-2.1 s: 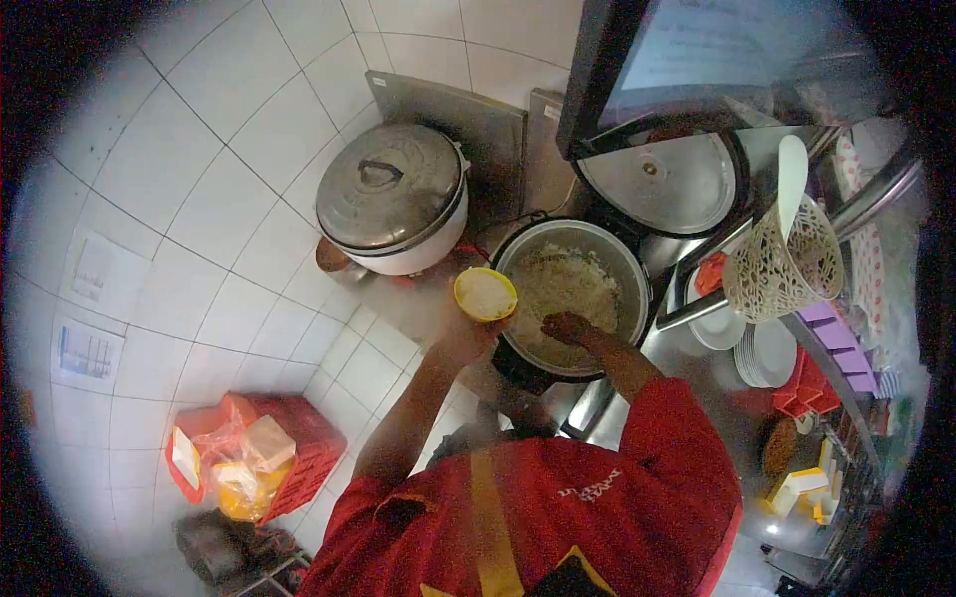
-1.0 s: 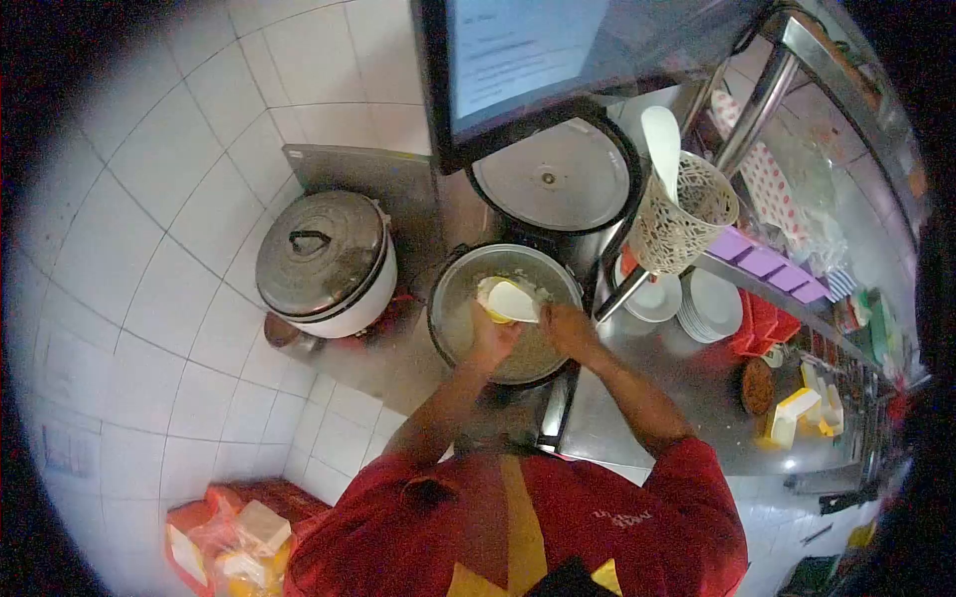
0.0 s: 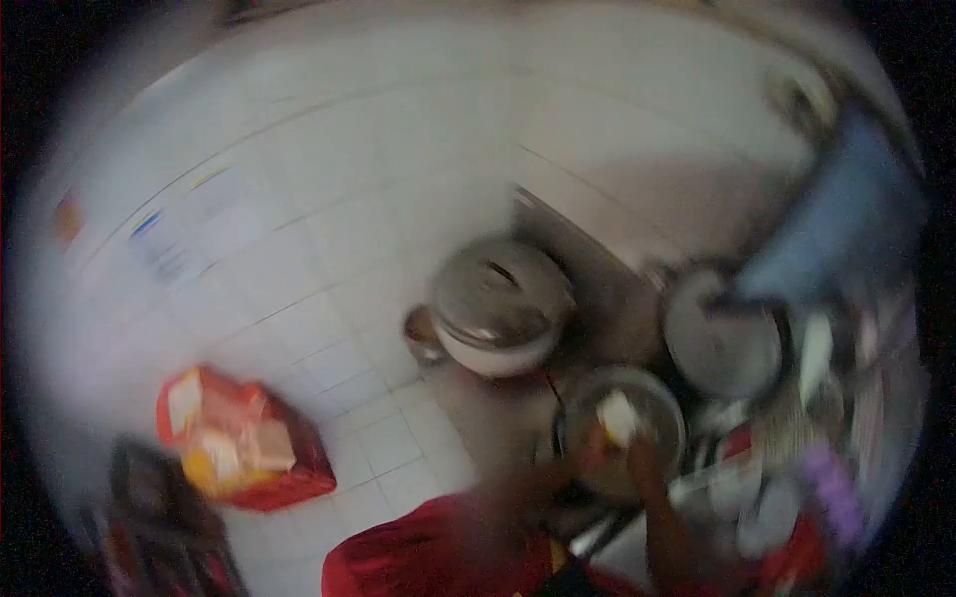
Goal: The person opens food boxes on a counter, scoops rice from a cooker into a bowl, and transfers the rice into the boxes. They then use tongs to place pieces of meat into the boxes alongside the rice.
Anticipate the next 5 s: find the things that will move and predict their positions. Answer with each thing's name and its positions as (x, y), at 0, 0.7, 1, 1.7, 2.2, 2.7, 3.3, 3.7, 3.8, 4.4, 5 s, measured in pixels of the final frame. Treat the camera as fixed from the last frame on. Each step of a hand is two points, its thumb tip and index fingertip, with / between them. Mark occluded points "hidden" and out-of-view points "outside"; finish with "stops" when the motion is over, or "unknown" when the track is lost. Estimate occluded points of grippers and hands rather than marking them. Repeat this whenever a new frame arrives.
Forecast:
small yellow bowl: (614, 424) (617, 430) (614, 424) (611, 421) (684, 589) hidden hidden hidden hidden hidden hidden
white rice paddle: (621, 415) (635, 417) (645, 402) (655, 469) outside hidden hidden hidden hidden hidden hidden
round portion of white rice: hidden (619, 428) (617, 420) (616, 423) outside hidden hidden hidden hidden hidden hidden
left hand: (607, 419)/(617, 417) (614, 417)/(629, 422) (611, 406)/(627, 413) (608, 406)/(626, 416) (691, 579)/(697, 587) unknown
right hand: (635, 440)/(637, 433) (652, 436)/(654, 443) (660, 417)/(662, 435) (669, 492)/(659, 509) outside unknown

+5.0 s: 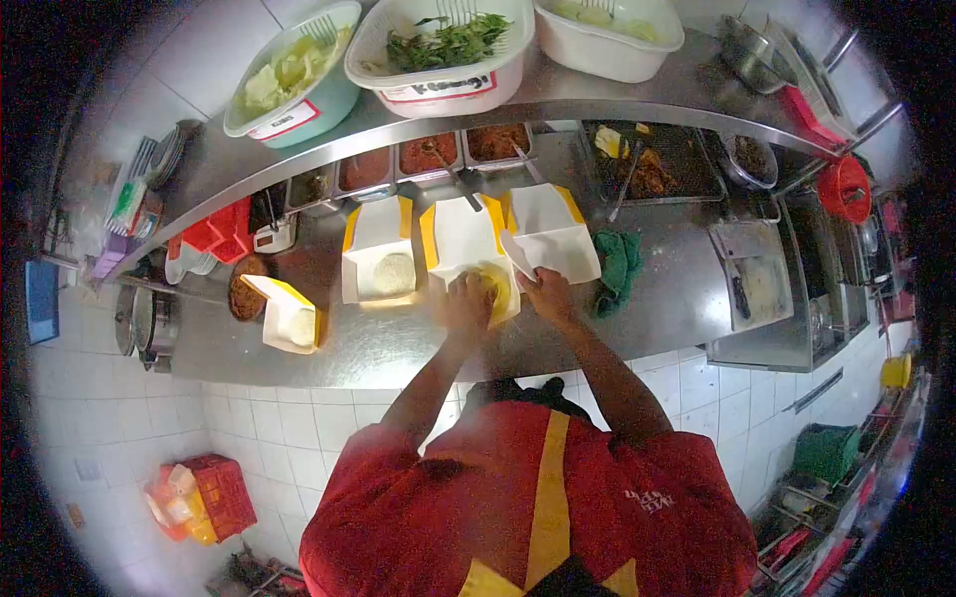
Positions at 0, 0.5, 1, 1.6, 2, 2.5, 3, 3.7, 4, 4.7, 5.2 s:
small yellow bowl: (484, 288) (494, 286) (426, 284) (262, 490) (198, 453) (165, 458) (152, 435) (144, 416) (137, 406) (136, 402) (124, 360)
white rice paddle: (517, 255) (547, 277) (561, 307) (292, 435) (215, 401) (133, 318) (182, 299) hidden hidden hidden (151, 311)
left hand: (495, 285)/(479, 272) (504, 294)/(483, 269) (400, 284)/(414, 274) (246, 494)/(254, 476) (189, 458)/(194, 445) (159, 462)/(163, 454) (148, 439)/(152, 433) (139, 421)/(144, 413) (133, 411)/(137, 403) (131, 407)/(136, 398) (121, 360)/(125, 355)
right hand: (518, 270)/(532, 275) (552, 294)/(561, 293) (557, 327)/(565, 323) (302, 442)/(304, 430) (223, 402)/(223, 403) (135, 314)/(135, 308) (179, 292)/(178, 286) (187, 314)/(192, 317) (173, 316)/(175, 320) (169, 317)/(174, 319) (150, 308)/(154, 306)

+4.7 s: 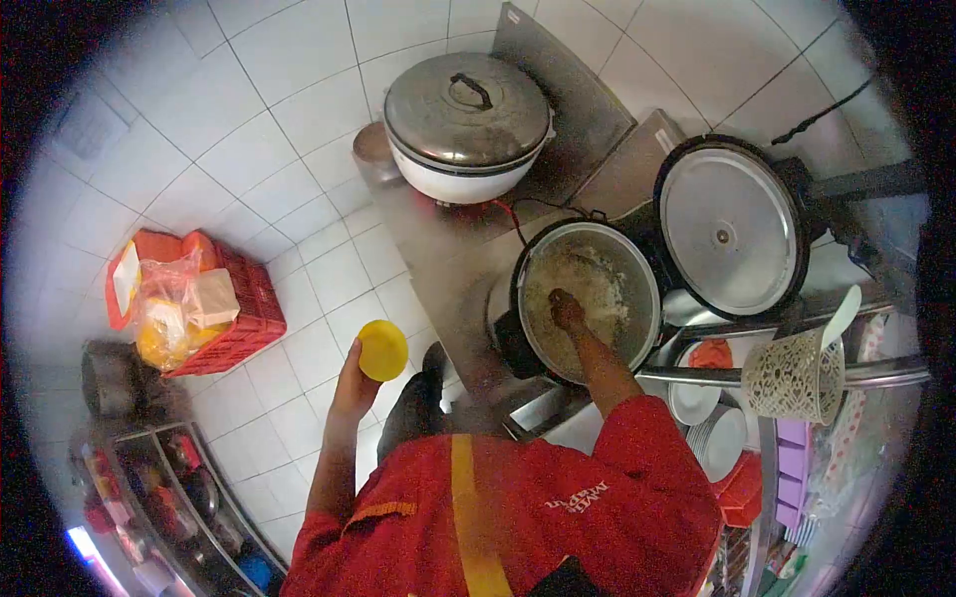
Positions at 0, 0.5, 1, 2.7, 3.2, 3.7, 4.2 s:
small yellow bowl: (381, 351) (491, 298) (588, 276) (591, 294) (607, 298) (598, 306) (604, 293)
white rice paddle: hidden (577, 273) (651, 273) (608, 308) (611, 294) (613, 285) (687, 239)
round portion of white rice: hidden (571, 271) (594, 277) hidden (607, 290) (598, 303) (607, 291)
left hand: (355, 337)/(381, 326) (494, 298)/(494, 279) (568, 247)/(602, 261) (588, 263)/(605, 284) (603, 269)/(628, 276) (595, 278)/(619, 284) (612, 298)/(626, 290)
right hand: (554, 290)/(549, 294) (594, 289)/(591, 287) (658, 311)/(664, 290) (620, 335)/(625, 316) (628, 313)/(622, 329) (633, 308)/(630, 321) (678, 269)/(690, 275)

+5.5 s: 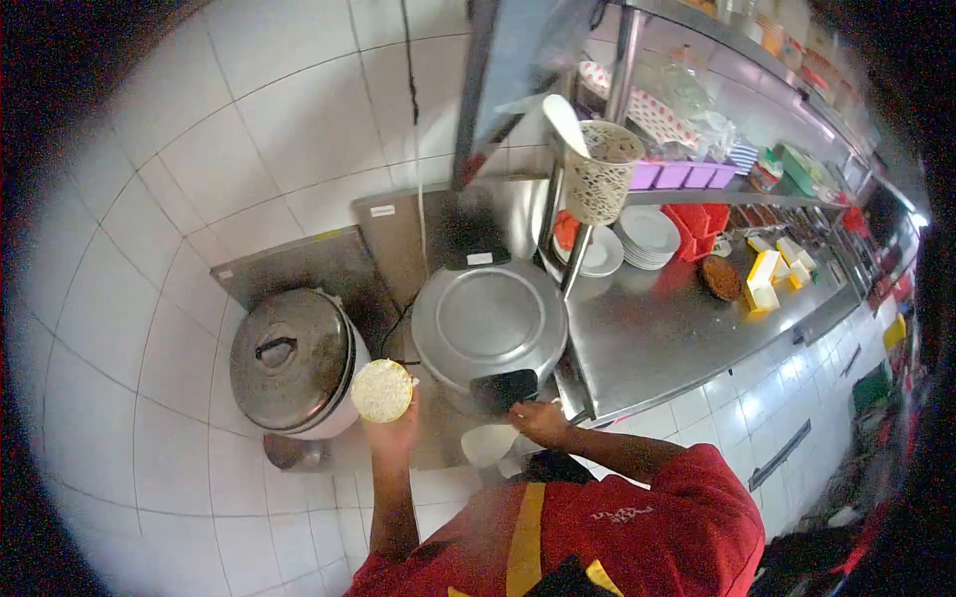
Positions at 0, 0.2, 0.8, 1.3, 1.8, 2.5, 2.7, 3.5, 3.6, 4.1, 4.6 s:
small yellow bowl: (382, 391) (399, 391) (555, 375) (753, 351) (805, 293) (803, 260) (801, 260) (798, 263) (798, 263) (798, 264) (804, 253)
white rice paddle: (490, 443) (553, 353) (585, 110) stops
round portion of white rice: (382, 390) (400, 390) (556, 374) (755, 350) (806, 292) (804, 259) (802, 259) hidden hidden hidden (800, 264)
left hand: (362, 387)/(377, 368) (378, 384)/(395, 365) (538, 365)/(559, 351) (753, 340)/(762, 339) (805, 281)/(809, 283) (804, 253)/(801, 253) (798, 252)/(799, 250) (802, 263)/(798, 256) (803, 264)/(798, 256) (804, 268)/(800, 259) (804, 247)/(800, 246)
right hand: (519, 420)/(512, 412) (562, 343)/(563, 331) (718, 234)/(738, 194) (805, 404)/(800, 392) (843, 341)/(842, 340) (823, 275)/(820, 273) (805, 267)/(804, 268) (805, 268)/(804, 269) (807, 267)/(805, 268) (802, 273)/(800, 272) (807, 265)/(808, 268)

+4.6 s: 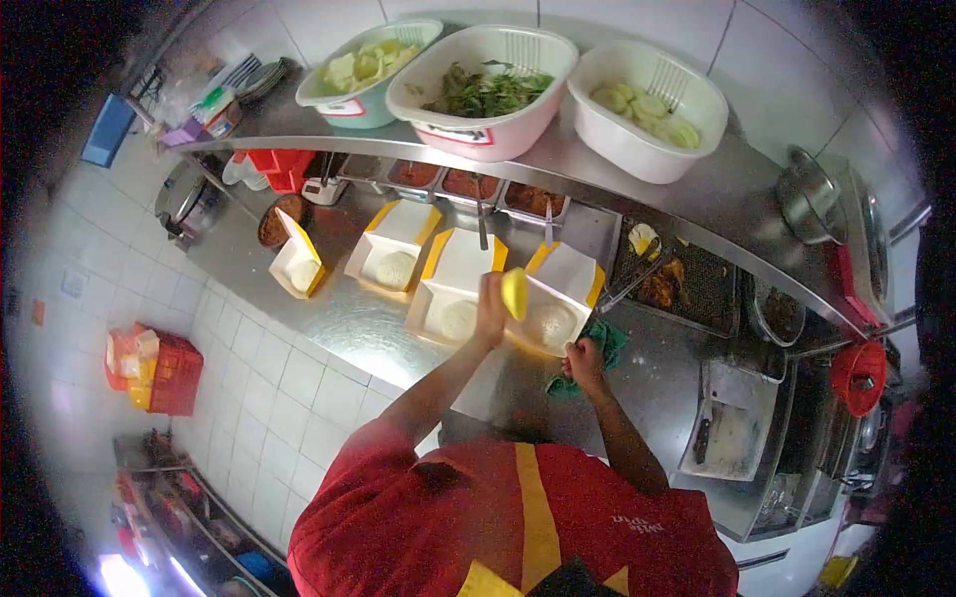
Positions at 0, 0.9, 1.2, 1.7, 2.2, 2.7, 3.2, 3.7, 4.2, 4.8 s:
small yellow bowl: (514, 294) (210, 284) (144, 194) (140, 140) (142, 138) (142, 138) (142, 138) hidden hidden hidden
left hand: (504, 279)/(502, 271) (206, 389)/(204, 386) (170, 381)/(171, 379) (238, 437)/(244, 441) (190, 359)/(190, 358) (188, 288)/(199, 289) (284, 331)/(311, 356) (431, 404)/(461, 431) (537, 354)/(553, 365) (499, 370)/(515, 374)
right hand: (566, 341)/(569, 349) (210, 286)/(210, 285) (149, 194)/(150, 192) (139, 128)/(141, 125) (121, 180)/(115, 169) (166, 310)/(171, 289) (248, 377)/(256, 356) (352, 430)/(395, 427) (560, 376)/(583, 370) (638, 292)/(640, 287)

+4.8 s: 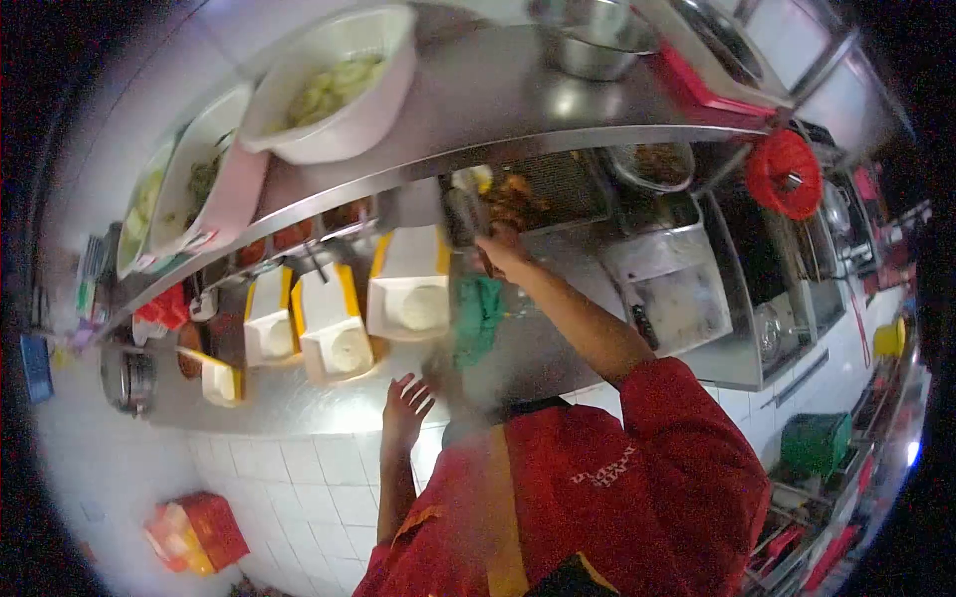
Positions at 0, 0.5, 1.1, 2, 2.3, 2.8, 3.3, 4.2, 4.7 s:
metal tongs: (472, 213) (704, 181) (679, 169) (672, 166) (689, 177) (533, 260) (401, 344) (432, 309) (443, 307)
dark meat pieces: hidden hidden hidden hidden hidden (492, 240) (391, 341) (391, 332) (391, 332)
left hand: (391, 378)/(413, 371) (403, 406)/(424, 400) (387, 424)/(405, 419) (409, 395)/(425, 395) (408, 371)/(421, 370) (427, 345)/(421, 342) (400, 378)/(412, 382) (394, 342)/(386, 336) (385, 342)/(380, 332)
right hand: (473, 234)/(478, 227) (703, 190)/(701, 191) (686, 168)/(676, 172) (676, 151)/(670, 164) (691, 179)/(688, 192) (578, 282)/(587, 293) (434, 348)/(448, 339) (479, 328)/(477, 306) (488, 328)/(490, 308)

